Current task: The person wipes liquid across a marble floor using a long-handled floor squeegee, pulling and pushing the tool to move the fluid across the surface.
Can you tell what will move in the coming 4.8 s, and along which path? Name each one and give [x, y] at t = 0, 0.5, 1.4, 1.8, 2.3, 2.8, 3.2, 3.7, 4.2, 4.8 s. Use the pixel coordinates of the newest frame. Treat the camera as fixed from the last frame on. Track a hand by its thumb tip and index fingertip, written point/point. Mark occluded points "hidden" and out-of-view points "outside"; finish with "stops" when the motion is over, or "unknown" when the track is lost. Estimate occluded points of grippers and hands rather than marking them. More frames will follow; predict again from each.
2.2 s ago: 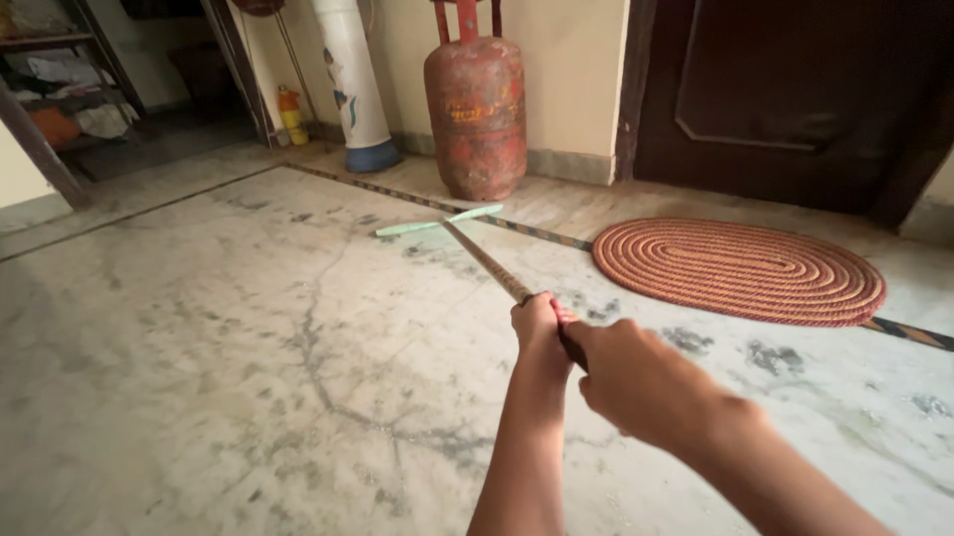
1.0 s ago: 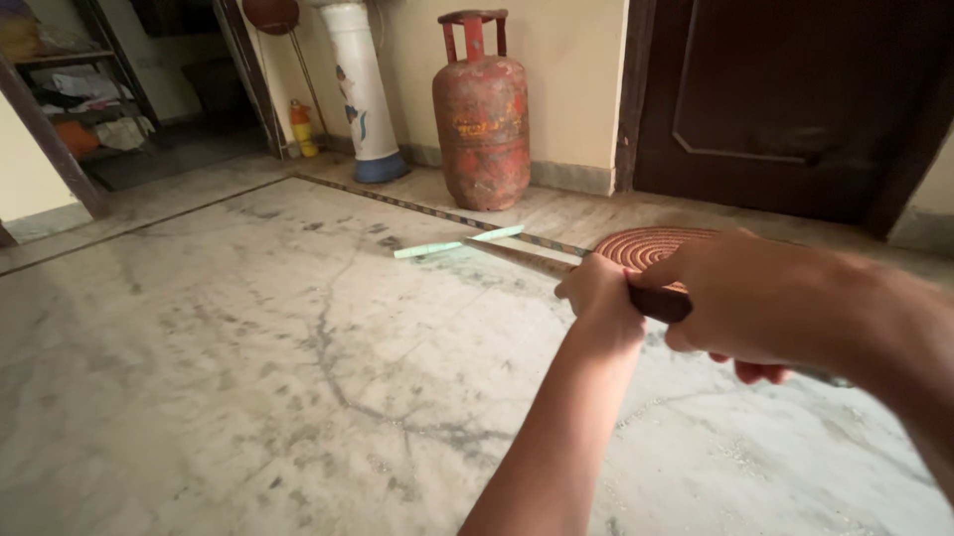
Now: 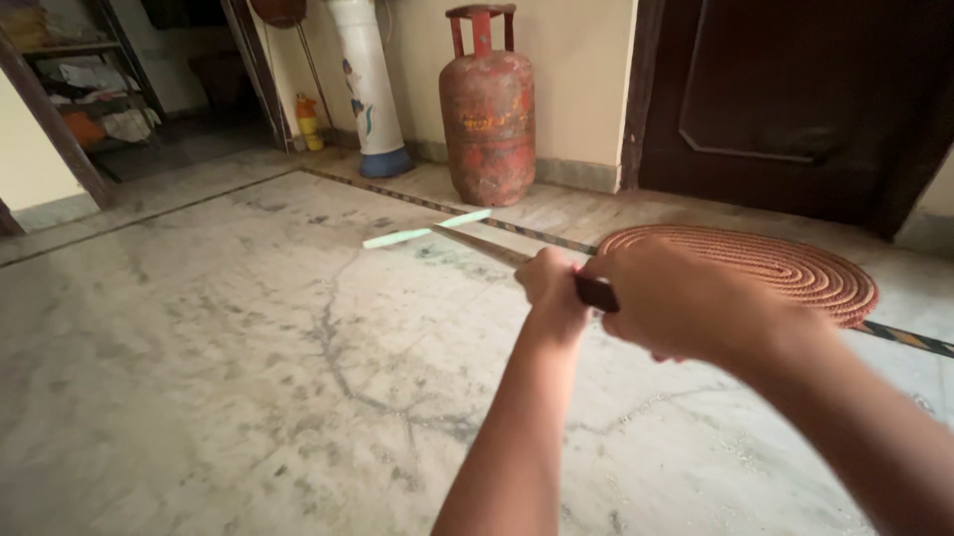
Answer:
long-handled floor squeegee with green blade: [486, 247] [442, 276] [457, 257] [417, 257] [370, 270] [357, 279] [350, 280] [347, 272] [359, 273] [372, 257]
left hand: [558, 259]/[560, 258] [520, 306]/[506, 301] [541, 269]/[527, 274] [499, 268]/[489, 262] [449, 279]/[444, 285] [427, 299]/[424, 310] [440, 296]/[432, 298] [412, 281]/[413, 290] [416, 299]/[413, 302] [425, 268]/[420, 274]
right hand: [597, 307]/[603, 318] [562, 368]/[531, 338] [615, 300]/[578, 293] [528, 314]/[521, 295] [488, 338]/[456, 294] [440, 362]/[419, 338] [457, 349]/[436, 302] [404, 324]/[410, 296] [417, 355]/[426, 328] [433, 319]/[437, 294]

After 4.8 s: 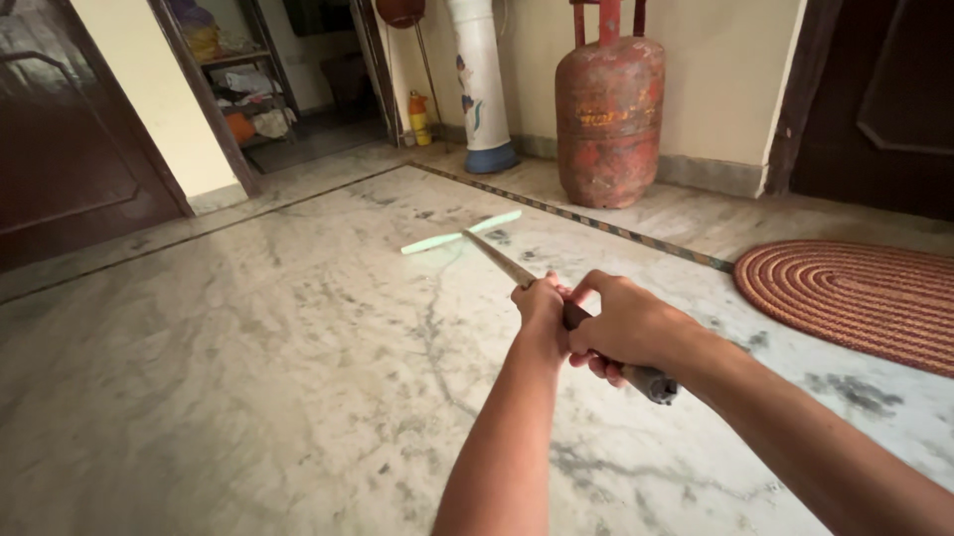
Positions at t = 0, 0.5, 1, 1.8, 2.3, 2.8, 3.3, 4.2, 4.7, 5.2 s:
long-handled floor squeegee with green blade: [501, 261] [487, 269] [491, 271] [445, 251] [411, 304] [415, 309] [423, 302] [411, 276] [388, 310] [396, 318]
left hand: [552, 274]/[544, 279] [536, 297]/[525, 300] [573, 291]/[543, 289] [529, 264]/[499, 264] [476, 330]/[458, 323] [501, 335]/[470, 328] [524, 308]/[497, 303] [480, 279]/[466, 283] [452, 336]/[436, 337] [468, 336]/[452, 335]
right hand: [577, 342]/[579, 310] [548, 356]/[551, 339] [602, 351]/[590, 316] [558, 342]/[563, 294] [488, 398]/[501, 395] [525, 399]/[523, 401] [572, 376]/[582, 370] [498, 356]/[540, 378] [481, 407]/[501, 409] [518, 407]/[525, 426]

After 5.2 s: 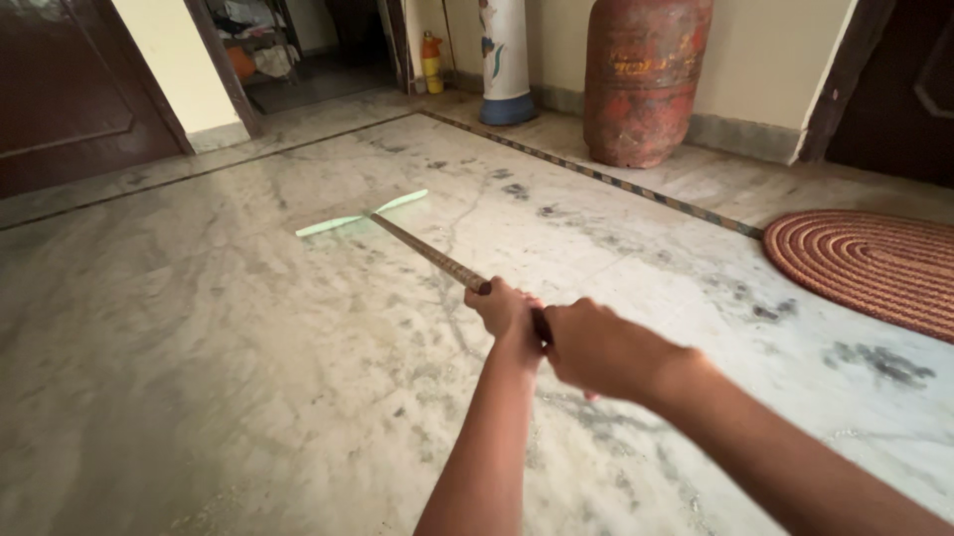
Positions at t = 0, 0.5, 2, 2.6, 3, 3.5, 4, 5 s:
long-handled floor squeegee with green blade: [429, 253] [456, 222] [430, 245] [436, 253] [464, 240] [500, 205] [503, 217] [496, 227]
left hand: [499, 280]/[480, 279] [550, 221]/[520, 233] [495, 284]/[480, 279] [510, 291]/[490, 281] [556, 262]/[516, 257] [607, 199]/[559, 211] [561, 232]/[565, 234] [555, 263]/[546, 261]
right hand: [565, 348]/[569, 369] [621, 276]/[646, 280] [538, 365]/[537, 353] [567, 354]/[562, 351] [630, 310]/[641, 334] [698, 236]/[754, 268] [611, 279]/[614, 245] [602, 284]/[585, 305]

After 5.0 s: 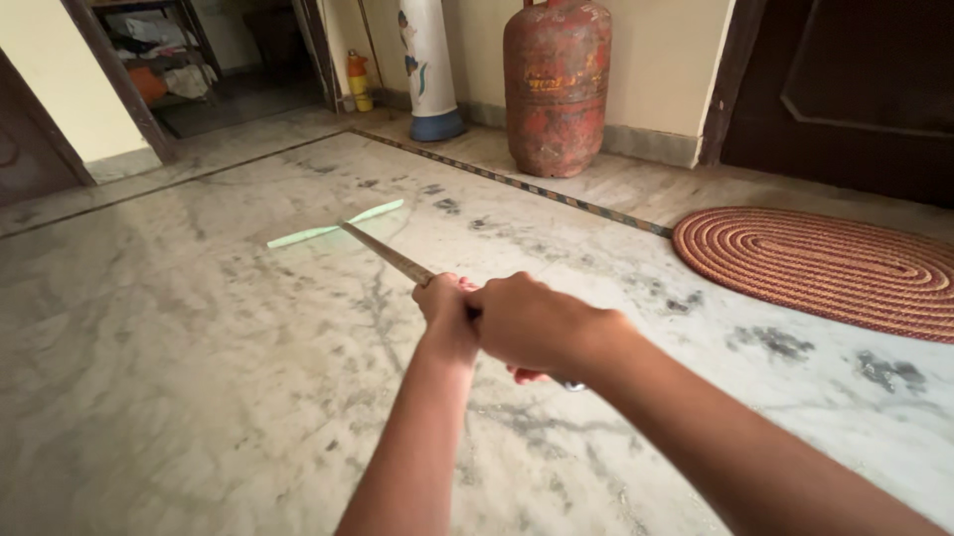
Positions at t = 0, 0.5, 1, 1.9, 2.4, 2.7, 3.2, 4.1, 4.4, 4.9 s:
long-handled floor squeegee with green blade: [388, 253] [416, 241] [312, 208] [169, 349] [202, 346] [243, 328] [328, 311] [212, 364] [170, 407] [127, 410]
left hand: [460, 281]/[452, 280] [510, 241]/[473, 251] [416, 211]/[380, 228] [271, 368]/[249, 368] [316, 359]/[291, 361] [358, 322]/[330, 332] [445, 295]/[404, 312] [302, 387]/[276, 395] [265, 418]/[256, 430] [255, 408]/[228, 417]
right hand: [474, 305]/[468, 326] [573, 252]/[564, 273] [440, 252]/[458, 275] [305, 434]/[286, 400] [339, 410]/[334, 405] [403, 363]/[392, 345] [528, 330]/[499, 307] [375, 453]/[345, 431] [358, 499]/[309, 456] [321, 471]/[297, 465]

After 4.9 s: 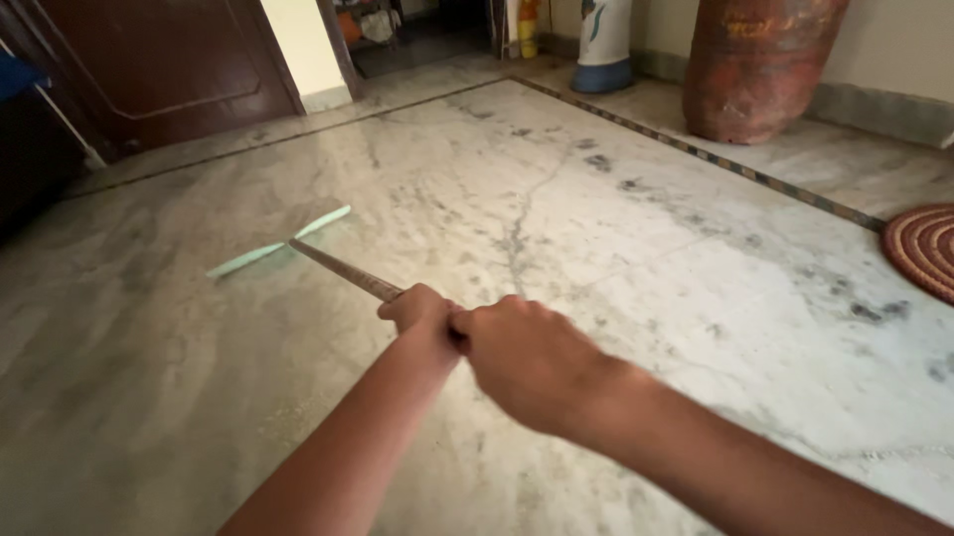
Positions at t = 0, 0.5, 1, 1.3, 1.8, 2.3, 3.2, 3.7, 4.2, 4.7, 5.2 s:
long-handled floor squeegee with green blade: [349, 272] [284, 259] [121, 282] [79, 298] [35, 306] outside outside [16, 395] outside outside outside
left hand: [425, 300]/[402, 304] [383, 282]/[361, 282] [241, 290]/[224, 294] [210, 300]/[199, 305] [193, 292]/[177, 305] [93, 307]/[87, 319] [13, 388]/[10, 395] [116, 390]/[92, 411] [103, 341]/[69, 365] [38, 356]/[18, 373] [83, 374]/[39, 402]
right hand: [489, 347]/[467, 341] [391, 312]/[386, 292] [205, 321]/[199, 314] [150, 334]/[152, 333] [131, 327]/[160, 314] outside/[2, 336] outside [234, 426]/[212, 409] [145, 361]/[146, 344] [34, 370]/[44, 372] [180, 394]/[158, 372]

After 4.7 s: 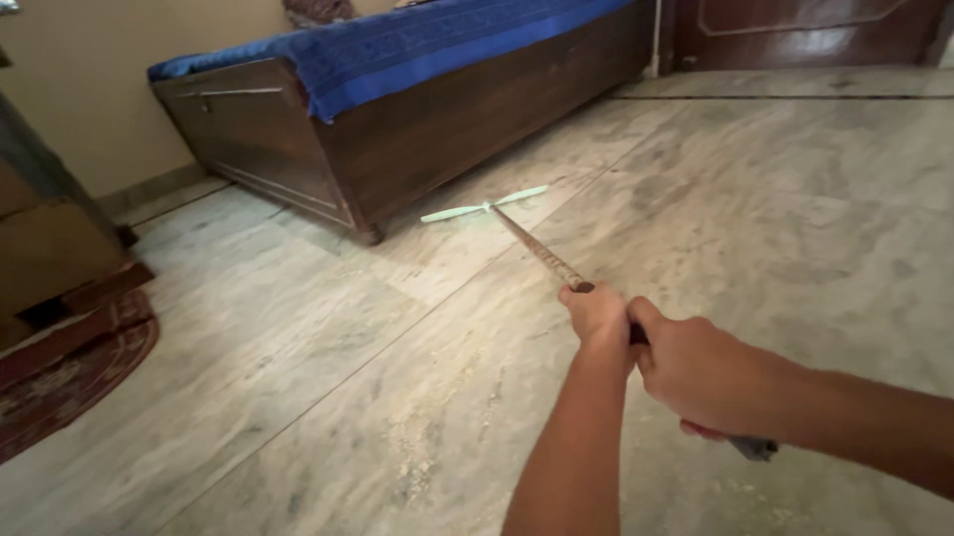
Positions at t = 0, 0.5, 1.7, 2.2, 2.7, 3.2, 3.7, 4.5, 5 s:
long-handled floor squeegee with green blade: [538, 249] [534, 293] [305, 315] [157, 357] outside [20, 390] outside outside outside
left hand: [595, 287]/[569, 286] [629, 344]/[579, 336] [410, 325]/[389, 325] [275, 378]/[287, 370] [145, 379]/[161, 373] [151, 410]/[167, 404] [134, 419]/[151, 416] [162, 410]/[170, 405] [170, 440]/[175, 430]
right hand: [632, 347]/[631, 347] [708, 452]/[693, 399] [405, 407]/[393, 363] [208, 497]/[234, 418] outside/[1, 479] [58, 486]/[87, 456] outside/[11, 471] outside/[10, 478] outside/[27, 513]

